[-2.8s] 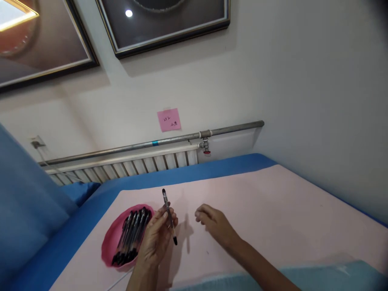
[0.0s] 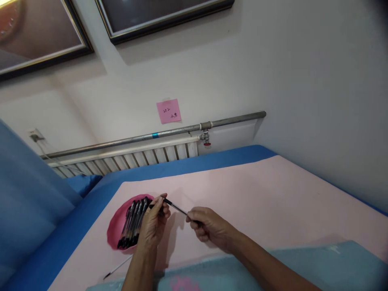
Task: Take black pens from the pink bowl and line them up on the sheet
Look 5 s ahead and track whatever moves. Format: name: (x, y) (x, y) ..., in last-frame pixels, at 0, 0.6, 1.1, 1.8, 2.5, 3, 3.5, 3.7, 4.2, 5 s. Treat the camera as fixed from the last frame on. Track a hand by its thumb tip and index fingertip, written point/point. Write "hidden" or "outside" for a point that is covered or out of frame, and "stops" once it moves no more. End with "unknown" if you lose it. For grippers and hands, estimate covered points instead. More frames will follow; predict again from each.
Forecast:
black pen with clear barrel: (181, 211) (183, 211) (184, 211) (189, 205) (183, 227) (172, 238) (172, 238) (172, 238) (169, 235) (165, 235)
pen cap with black clip: (152, 207) (153, 207) (151, 211) (131, 210) (132, 210) (163, 215) (168, 215) (164, 220) stops
thin black ink refill: hidden hidden (164, 202) (166, 196) (141, 203) (170, 209) (176, 211) (178, 218) (173, 220) hidden
left hand: (163, 198)/(164, 194) (166, 199)/(167, 195) (157, 197)/(157, 196) (141, 199)/(140, 200) (145, 199)/(146, 201) (177, 212)/(176, 217) (179, 213)/(179, 219) (170, 222)/(169, 225) (170, 223)/(169, 228) (179, 220)/(172, 233)
right hand: (188, 215)/(190, 219) (188, 210)/(187, 221) (191, 216)/(195, 217) (197, 205)/(201, 213) (190, 228)/(191, 230) (178, 222)/(179, 218) (183, 226)/(182, 219) (182, 231)/(181, 226) (175, 238)/(173, 235) (177, 228)/(174, 226)

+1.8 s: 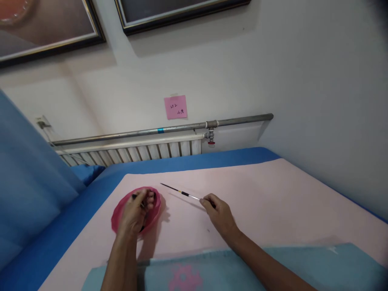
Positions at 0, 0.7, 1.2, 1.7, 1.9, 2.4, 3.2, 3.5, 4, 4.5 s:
black pen with clear barrel: (195, 198) (186, 219) (176, 228) (176, 228) (176, 228) (173, 226) (169, 225) stops
pen cap with black clip: (138, 199) (139, 199) (168, 207) (173, 207) (168, 211) (171, 213) (171, 213) (168, 211) (176, 210) (174, 213)
thin black ink refill: (172, 188) (147, 193) (174, 202) (179, 203) (180, 211) (175, 213) hidden hidden hidden (170, 218)
left hand: (147, 190)/(146, 190) (152, 190)/(152, 192) (181, 204)/(180, 209) (183, 206)/(182, 212) (174, 214)/(172, 216) (173, 215)/(173, 219) (183, 212)/(176, 223) (173, 216)/(174, 214) (179, 216)/(184, 213) (166, 220)/(165, 224)
right hand: (202, 199)/(205, 207) (192, 221)/(193, 223) (182, 214)/(183, 211) (186, 218)/(185, 212) (184, 223)/(183, 219) (177, 229)/(175, 226) (180, 219)/(177, 218) (179, 217)/(174, 213) (176, 213)/(174, 212) (175, 207)/(174, 205)

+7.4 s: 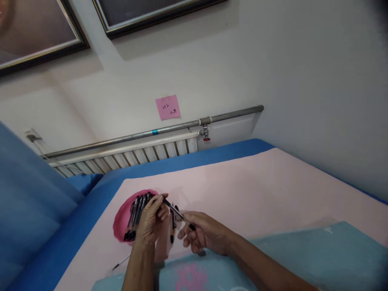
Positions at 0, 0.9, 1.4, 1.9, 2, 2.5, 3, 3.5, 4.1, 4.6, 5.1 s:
black pen with clear barrel: (179, 214) (186, 216) (185, 216) (188, 217) (188, 219) (189, 218) (185, 225) stops
pen cap with black clip: hidden hidden hidden hidden hidden (143, 210) (155, 210) (167, 210) (177, 220) (178, 220) (188, 218)
thin black ink refill: hidden hidden hidden hidden hidden (165, 210) (181, 218) (196, 215) hidden hidden hidden
left hand: (164, 196)/(166, 194) (164, 197)/(167, 195) (154, 195)/(153, 200) (169, 198)/(169, 196) (165, 196)/(164, 196) (143, 197)/(142, 201) (166, 199)/(165, 202) (175, 209)/(173, 211) (182, 204)/(185, 205) (182, 204)/(185, 204) (179, 199)/(183, 198)
right hand: (185, 214)/(181, 223) (184, 212)/(186, 218) (185, 218)/(189, 217) (187, 215)/(191, 218) (187, 216)/(190, 221) (192, 218)/(191, 219) (190, 209)/(185, 212) (195, 215)/(192, 212) (187, 211)/(182, 211) (190, 213)/(186, 214) (190, 213)/(187, 215)

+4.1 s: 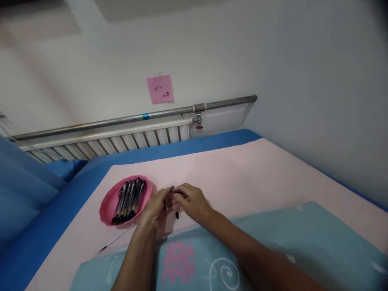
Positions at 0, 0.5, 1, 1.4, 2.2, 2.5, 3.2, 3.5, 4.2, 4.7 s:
black pen with clear barrel: (176, 210) (176, 210) (176, 210) (176, 210) (170, 203) stops
pen cap with black clip: (167, 203) (168, 203) (178, 201) (182, 199) (175, 199) stops
left hand: (172, 188)/(175, 189) (172, 188)/(175, 188) (169, 183)/(174, 183) (172, 188)/(172, 187) (163, 202)/(164, 204) (163, 202)/(164, 204) (164, 202)/(165, 206) (174, 209)/(168, 201) (172, 206)/(167, 200) (128, 192)/(126, 192)
right hand: (177, 194)/(172, 195) (180, 196)/(175, 197) (179, 196)/(176, 198) (184, 201)/(182, 198) (176, 201)/(176, 198) (174, 199)/(176, 201) (175, 199)/(175, 199) (179, 200)/(177, 201) (179, 205)/(177, 205) (180, 204)/(177, 204)

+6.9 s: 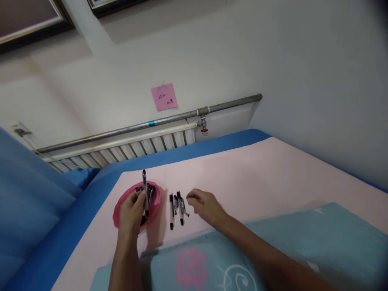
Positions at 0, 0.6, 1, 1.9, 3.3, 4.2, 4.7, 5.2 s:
black pen with clear barrel: (144, 198) (178, 211) (181, 212) (181, 213) (185, 203) (196, 195) (192, 206) (195, 195)
pen cap with black clip: (143, 189) (166, 197) (156, 201) hidden hidden (152, 202) (156, 201) (162, 207)
thin black ink refill: hidden hidden hidden hidden hidden (174, 203) (187, 206) (187, 206)
right hand: (188, 201)/(185, 202) (184, 218)/(180, 222) (186, 216)/(178, 223) (181, 214)/(181, 224) (183, 208)/(187, 207) (193, 197)/(195, 201) (189, 210)/(192, 213) (193, 197)/(191, 200)

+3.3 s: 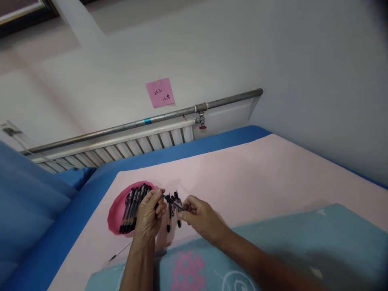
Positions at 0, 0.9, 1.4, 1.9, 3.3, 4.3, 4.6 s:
black pen with clear barrel: (181, 208) (192, 197) (188, 211) (192, 197) (183, 209) stops
pen cap with black clip: hidden (147, 205) (151, 205) (157, 211) (154, 211) (166, 210) (174, 216)
thin black ink refill: hidden (170, 206) (183, 209) (183, 209) (169, 202) (181, 208) hidden
left hand: (162, 189)/(162, 190) (149, 188)/(149, 191) (158, 189)/(156, 193) (166, 193)/(163, 197) (162, 194)/(158, 197) (174, 196)/(172, 198) (180, 199)/(181, 201)
right hand: (178, 213)/(184, 211) (190, 200)/(192, 203) (185, 213)/(189, 217) (190, 199)/(188, 202) (186, 214)/(182, 213) (188, 204)/(186, 206) (182, 208)/(180, 209)

